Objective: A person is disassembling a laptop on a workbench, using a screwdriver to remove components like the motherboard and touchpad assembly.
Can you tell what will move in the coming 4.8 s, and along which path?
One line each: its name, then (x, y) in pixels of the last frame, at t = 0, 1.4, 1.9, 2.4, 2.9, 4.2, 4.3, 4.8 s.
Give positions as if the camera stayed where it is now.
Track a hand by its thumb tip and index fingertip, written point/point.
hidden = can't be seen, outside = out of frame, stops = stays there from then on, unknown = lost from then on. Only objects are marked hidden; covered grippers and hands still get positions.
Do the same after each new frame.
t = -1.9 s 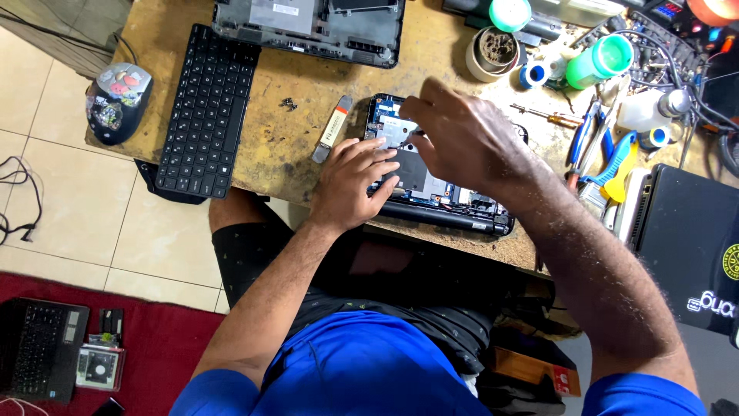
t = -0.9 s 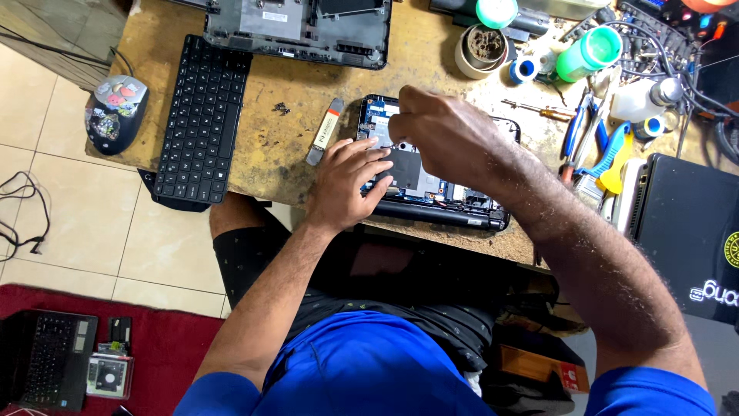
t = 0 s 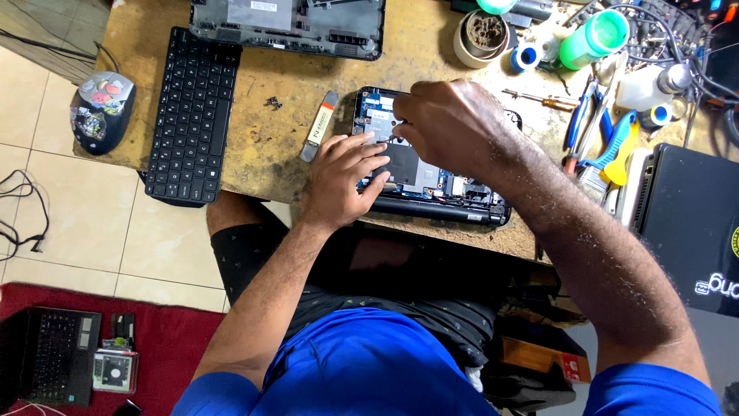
precision screwdriver with black and silver handle: hidden (402, 133) (402, 132) (412, 128) (432, 151) (431, 135) (431, 134) (424, 131)
left hand: (390, 172)/(388, 161) (290, 124)/(293, 120) (307, 117)/(308, 123) (362, 155)/(366, 165) (376, 155)/(375, 157) (405, 172)/(404, 169) (403, 170)/(402, 169) (403, 169)/(404, 162)
right hand: (400, 126)/(401, 120) (390, 127)/(399, 112) (395, 129)/(399, 107) (401, 130)/(402, 108) (433, 151)/(438, 140) (432, 129)/(435, 131) (430, 131)/(431, 130) (410, 117)/(419, 108)

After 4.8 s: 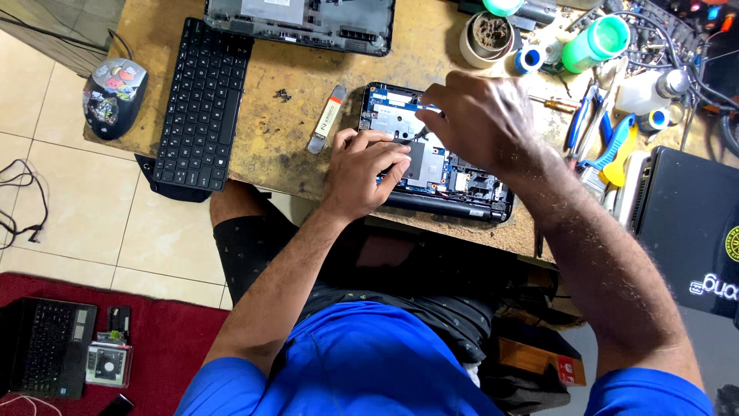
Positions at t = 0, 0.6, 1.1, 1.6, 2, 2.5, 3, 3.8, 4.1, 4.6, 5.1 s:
precision screwdriver with black and silver handle: (430, 125) (435, 113) (432, 123) (437, 120) (458, 118) (427, 127) (419, 122) (412, 120) (405, 102) (393, 95) (389, 93)
left hand: (408, 162)/(409, 156) (409, 163)/(406, 164) (398, 157)/(396, 158) (306, 125)/(300, 122) (311, 115)/(314, 123) (371, 134)/(365, 130) (363, 126)/(367, 126) (372, 132)/(367, 128) (369, 140)/(368, 93) (364, 152)/(361, 94) (358, 141)/(357, 100)
right hand: (417, 111)/(425, 103) (426, 111)/(419, 86) (426, 120)/(429, 110) (436, 124)/(422, 99) (458, 123)/(452, 113) (430, 126)/(428, 116) (422, 123)/(420, 111) (412, 125)/(405, 117) (399, 101)/(400, 98) (383, 102)/(390, 94) (374, 84)/(374, 75)

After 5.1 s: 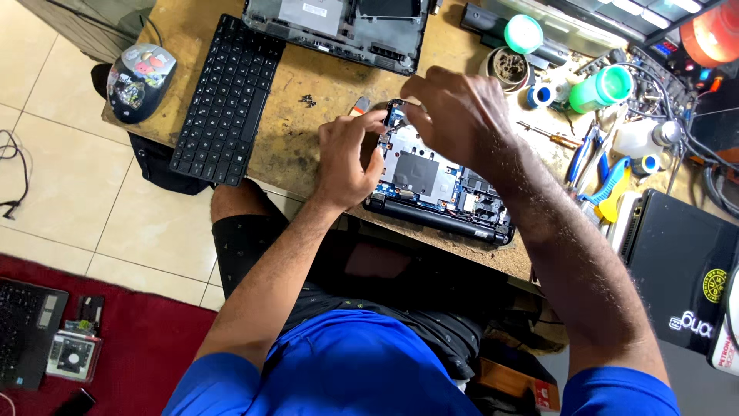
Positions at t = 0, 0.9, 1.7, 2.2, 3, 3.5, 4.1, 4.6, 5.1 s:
precision screwdriver with black and silver handle: (418, 112) (410, 108) (415, 115) (430, 212) (419, 211) (424, 206) (423, 200) (422, 203) (417, 204)
left hand: (379, 153)/(384, 115) (383, 148)/(391, 137) (385, 152)/(394, 145) (396, 196)/(397, 196) (394, 198)/(396, 200) (393, 199)/(398, 199) (396, 191)/(400, 192) (400, 190)/(396, 191) (400, 189)/(392, 187)
right hand: (405, 102)/(406, 93) (397, 107)/(413, 98) (408, 120)/(406, 92) (420, 211)/(419, 196) (416, 215)/(409, 198) (413, 206)/(413, 196) (414, 203)/(415, 195) (416, 209)/(417, 195) (413, 211)/(413, 196)

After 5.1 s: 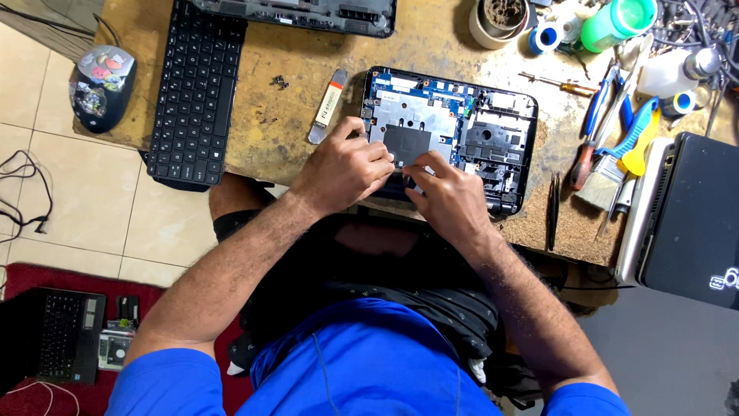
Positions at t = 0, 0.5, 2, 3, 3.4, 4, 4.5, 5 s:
precision screwdriver with black and silver handle: (411, 183) (416, 169) (546, 106) (512, 165) (524, 159) (552, 150) (515, 156) (477, 175)
left hand: (390, 168)/(381, 167) (387, 169)/(390, 161) (402, 156)/(386, 168) (443, 206)/(447, 191) (455, 216)/(463, 200) (456, 220)/(471, 206) (475, 207)/(480, 187) (418, 179)/(416, 178)
right hand: (407, 190)/(405, 174) (416, 185)/(413, 157) (530, 117)/(516, 112) (546, 178)/(532, 174) (536, 175)/(515, 180) (600, 151)/(594, 142) (539, 177)/(550, 150) (444, 204)/(457, 179)

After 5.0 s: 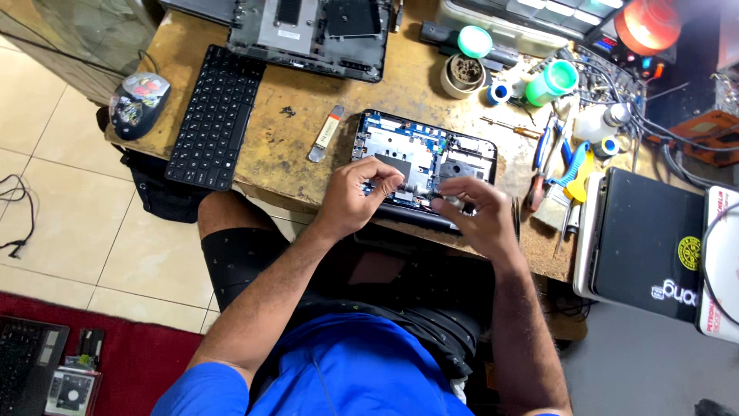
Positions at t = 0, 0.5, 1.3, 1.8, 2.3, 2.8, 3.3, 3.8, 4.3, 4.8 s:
precision screwdriver with black and silver handle: (453, 200) (443, 117) (427, 118) (418, 118) (418, 118) (418, 118) (418, 118) (418, 118) (415, 118) (471, 119)
black square cover plate with hole: (352, 17) (352, 17) (352, 17) outside (434, 154) (470, 171) (468, 170) (469, 170) (462, 169) (462, 169)
left hand: (403, 179)/(401, 179) (354, 141)/(348, 121) (325, 144)/(329, 139) (319, 142)/(322, 139) (420, 161)/(416, 148) (442, 165)/(440, 144) (438, 176)/(442, 161) (440, 184)/(444, 168) (429, 172)/(433, 162) (375, 172)/(376, 158)
right hand: (424, 205)/(434, 184) (440, 123)/(440, 114) (368, 46)/(367, 31) (395, 8)/(394, 5) (436, 155)/(441, 128) (472, 198)/(479, 150) (473, 199)/(480, 155) (475, 194)/(481, 158) (447, 122)/(448, 114) (476, 129)/(474, 124)

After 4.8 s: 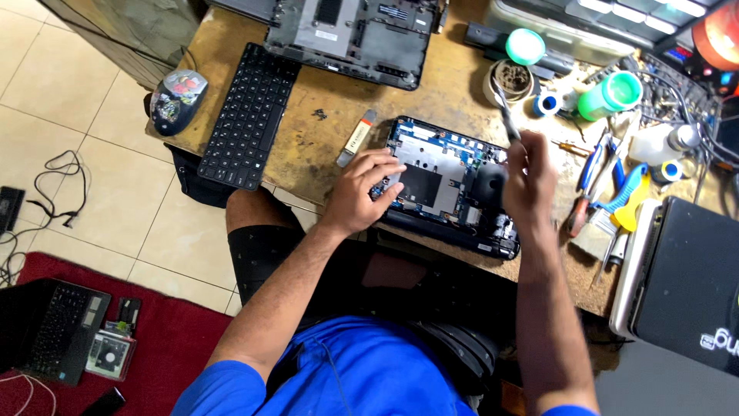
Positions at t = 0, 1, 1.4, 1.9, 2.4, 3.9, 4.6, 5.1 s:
precision screwdriver with black and silver handle: (512, 129) (539, 172) (536, 172) (533, 174) (528, 174) (487, 125) stops
blue-handled paintbrush: (613, 205) (613, 205) (613, 205) (613, 205) (613, 205) (675, 189) (454, 181) (418, 159)
left hand: (402, 185)/(404, 170) (401, 183)/(403, 173) (402, 184)/(403, 175) (419, 203)/(417, 172) (468, 228)/(448, 170) (408, 185)/(415, 184) (390, 161)/(402, 159) (356, 146)/(376, 145)
right hand: (516, 146)/(515, 140) (531, 193)/(531, 182) (532, 195)/(531, 182) (529, 194)/(530, 182) (526, 192)/(526, 183) (663, 175)/(680, 190) (449, 177)/(450, 173) (428, 144)/(420, 144)

